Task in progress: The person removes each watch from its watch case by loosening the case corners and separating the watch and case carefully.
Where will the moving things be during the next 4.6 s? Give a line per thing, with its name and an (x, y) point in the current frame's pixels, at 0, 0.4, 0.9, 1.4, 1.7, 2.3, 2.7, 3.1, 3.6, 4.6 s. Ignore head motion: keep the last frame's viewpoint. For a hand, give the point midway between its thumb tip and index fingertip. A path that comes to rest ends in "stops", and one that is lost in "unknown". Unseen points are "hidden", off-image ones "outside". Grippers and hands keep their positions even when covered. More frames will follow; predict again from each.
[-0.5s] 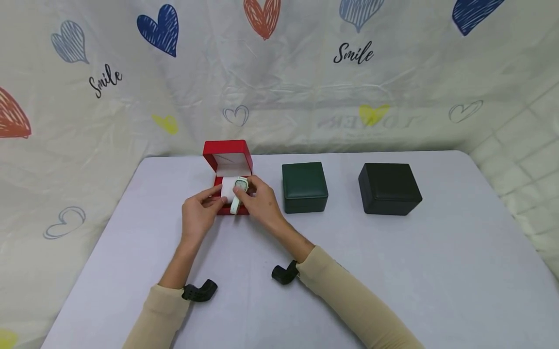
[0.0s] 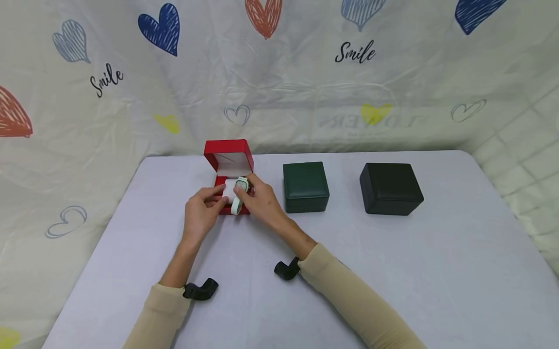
pale green watch: (240, 190) (240, 190) (241, 190) (242, 189) (240, 189) (239, 189) (235, 195) (233, 198) (229, 203) (226, 214)
left hand: (231, 193) (231, 194) (231, 195) (229, 194) (230, 192) (242, 198) (242, 205) (239, 207) (237, 213) (234, 222)
right hand: (244, 187) (245, 187) (246, 188) (246, 187) (246, 185) (245, 185) (243, 189) (243, 193) (239, 196) (236, 209)

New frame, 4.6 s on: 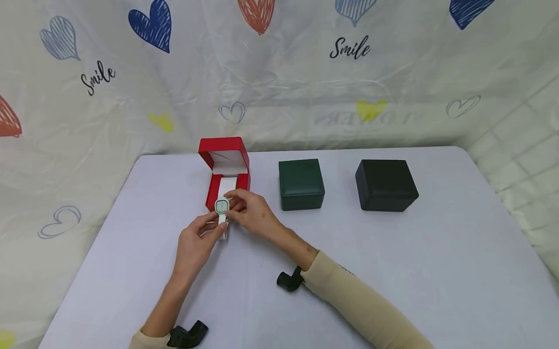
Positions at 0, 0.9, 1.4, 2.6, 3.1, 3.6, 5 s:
pale green watch: (222, 212) (220, 225) stops
left hand: (229, 220) (224, 228) (223, 231) (221, 228) (222, 227) (221, 225) (272, 200)
right hand: (232, 207) (229, 221) (229, 224) (230, 226) (233, 225) (244, 212) (303, 172)

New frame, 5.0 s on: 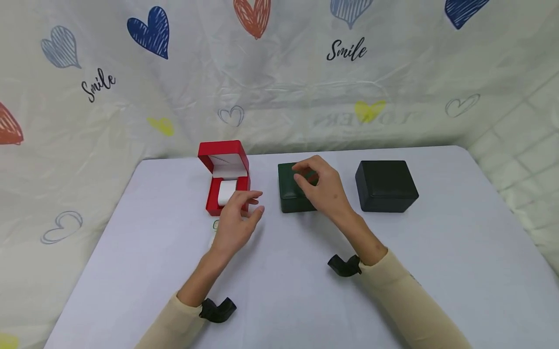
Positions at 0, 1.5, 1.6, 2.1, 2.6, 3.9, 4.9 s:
left hand: (271, 202) (289, 195) (289, 195) (292, 193) (292, 193) (294, 188) (294, 188)
right hand: (302, 174) (313, 183) (314, 184) (316, 183) (317, 182) (321, 180) (321, 172)

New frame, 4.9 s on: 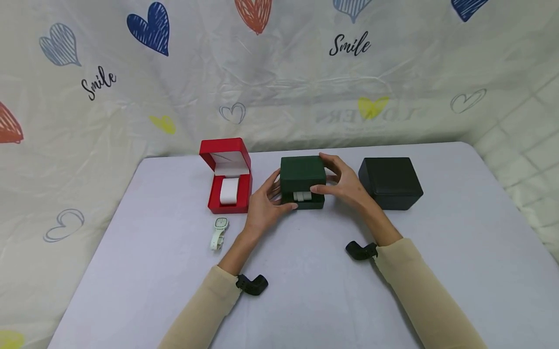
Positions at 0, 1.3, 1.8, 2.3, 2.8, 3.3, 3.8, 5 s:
green watch case: (302, 181) (303, 181) (302, 181) (302, 180) (302, 179) (302, 172) stops
right hand: (324, 170) (322, 163) (321, 161) (320, 157) (320, 154) (323, 150) (323, 153) (312, 179)

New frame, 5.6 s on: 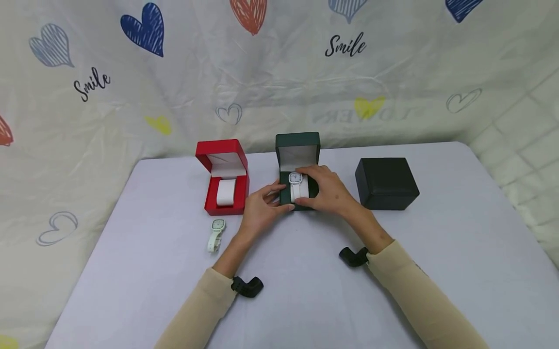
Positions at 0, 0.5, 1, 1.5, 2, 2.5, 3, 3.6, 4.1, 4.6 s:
left hand: (296, 196) (295, 194) (295, 194) (295, 194) (295, 193) (295, 193) (296, 193) (291, 192) (298, 183) (303, 182)

